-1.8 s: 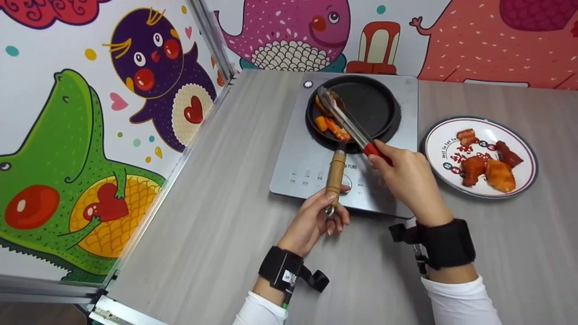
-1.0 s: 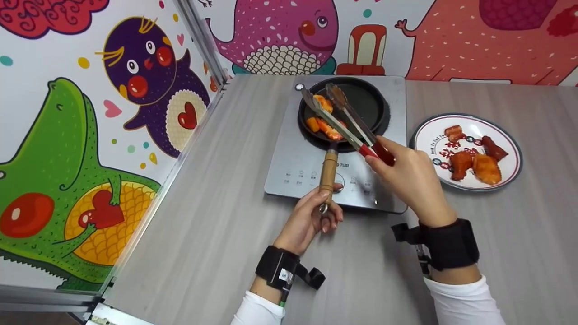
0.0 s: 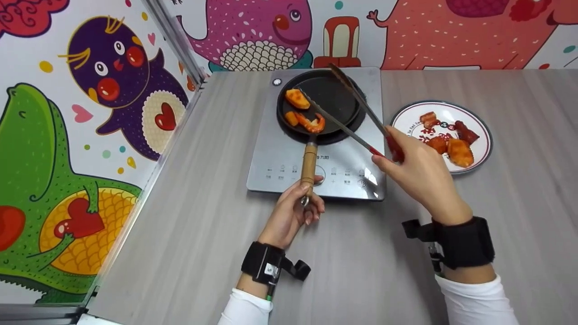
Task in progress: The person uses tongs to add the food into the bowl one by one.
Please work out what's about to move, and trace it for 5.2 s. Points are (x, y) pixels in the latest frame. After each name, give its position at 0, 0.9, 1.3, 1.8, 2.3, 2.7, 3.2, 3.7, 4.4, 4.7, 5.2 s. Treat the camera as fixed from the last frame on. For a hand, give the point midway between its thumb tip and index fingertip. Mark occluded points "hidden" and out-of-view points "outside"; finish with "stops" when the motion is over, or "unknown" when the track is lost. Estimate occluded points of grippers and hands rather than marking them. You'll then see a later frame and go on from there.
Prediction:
metal tongs with red handles: (365, 127) (439, 96) (475, 87) (500, 88) (467, 115) (464, 126) (462, 138) (461, 140) (457, 139) stops
right hand: (378, 148) (452, 132) (476, 124) (495, 123) (482, 142) (482, 149) (476, 158) stops

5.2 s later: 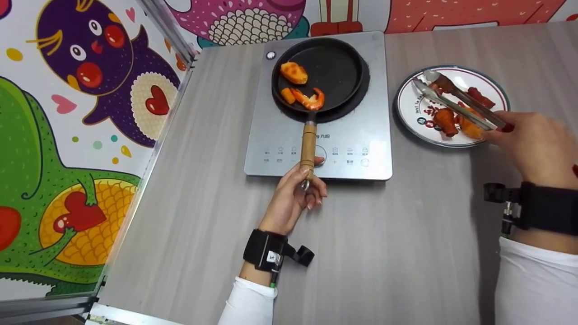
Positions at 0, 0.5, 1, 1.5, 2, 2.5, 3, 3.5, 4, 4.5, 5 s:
metal tongs with red handles: (469, 108) (467, 104) (468, 99) (461, 90) (445, 84) (398, 92) (371, 102) (366, 109) (365, 110) (368, 112) (373, 106)
small striped pork belly piece: (433, 89) (434, 82) (434, 73) (425, 62) (402, 52) (356, 59) (334, 76) (329, 87) (329, 92) stops
right hand: (488, 132) (488, 125) (490, 121) (485, 111) (461, 103) (413, 109) (389, 117) (384, 123) (385, 127) (383, 129) (390, 126)

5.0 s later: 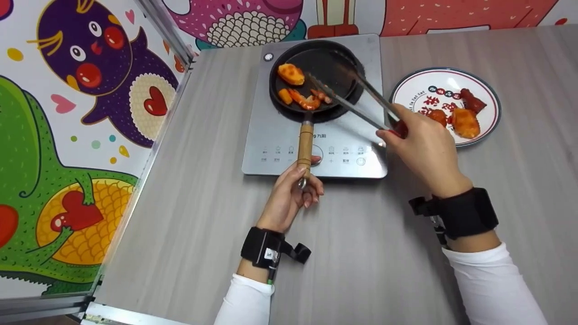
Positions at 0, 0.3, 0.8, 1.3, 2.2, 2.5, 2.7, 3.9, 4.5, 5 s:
metal tongs with red handles: (368, 107) (391, 100) (433, 119) (449, 135) (455, 141) (452, 143) (450, 143) (457, 140) stops
right hand: (384, 125) (409, 121) (453, 144) (466, 162) (473, 166) (469, 169) (468, 171) (479, 168) (487, 166) (479, 170)

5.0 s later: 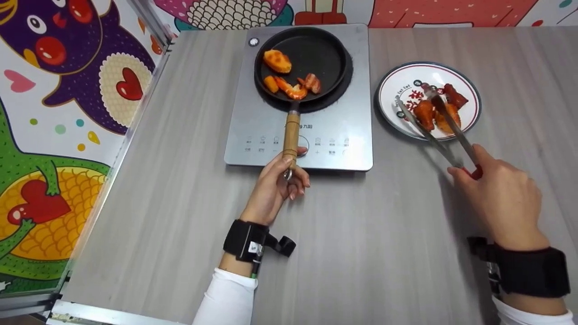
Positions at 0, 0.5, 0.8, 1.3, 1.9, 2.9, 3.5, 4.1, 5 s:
metal tongs with red handles: (443, 135) (445, 142) (446, 141) (442, 135) (433, 119) (364, 84) (326, 67) (323, 72) (321, 77)
reddish-brown chicken drumstick: (424, 114) (423, 114) (424, 112) (426, 104) (414, 84) (343, 48) (303, 36) (300, 43) (296, 54)
right hand: (460, 164) (458, 170) (460, 170) (453, 169) (442, 151) (373, 113) (340, 95) (334, 95) (333, 96)

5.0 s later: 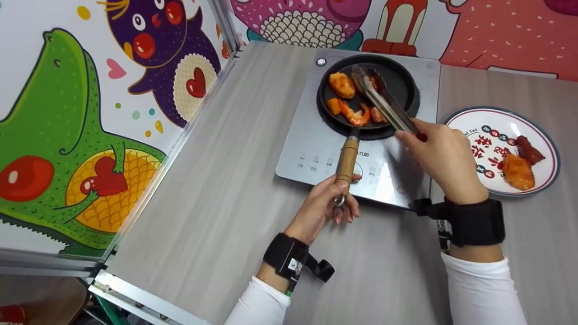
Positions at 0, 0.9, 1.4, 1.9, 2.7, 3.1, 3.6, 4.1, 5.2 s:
metal tongs with red handles: (390, 109) (435, 106) (456, 128) (492, 161) (534, 189) (540, 196) stops
right hand: (399, 130) (448, 132) (470, 159) (507, 193) (547, 223) (556, 231) (557, 239) (558, 237) (554, 233)

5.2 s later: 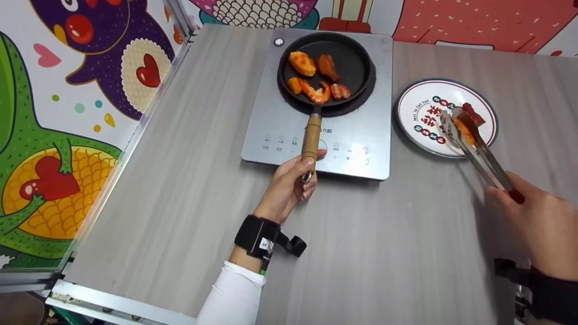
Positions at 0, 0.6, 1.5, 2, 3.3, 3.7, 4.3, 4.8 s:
metal tongs with red handles: (482, 158) (475, 147) (448, 125) (424, 108) (371, 72) (363, 60) (361, 47) (366, 46)
orange chicken wing: (464, 131) (457, 116) (425, 90) (400, 73) (339, 49) (327, 47) (323, 45) (322, 47)
right hand: (496, 186) (487, 177) (461, 151) (437, 132) (383, 87) (383, 74) (383, 53) (384, 53)

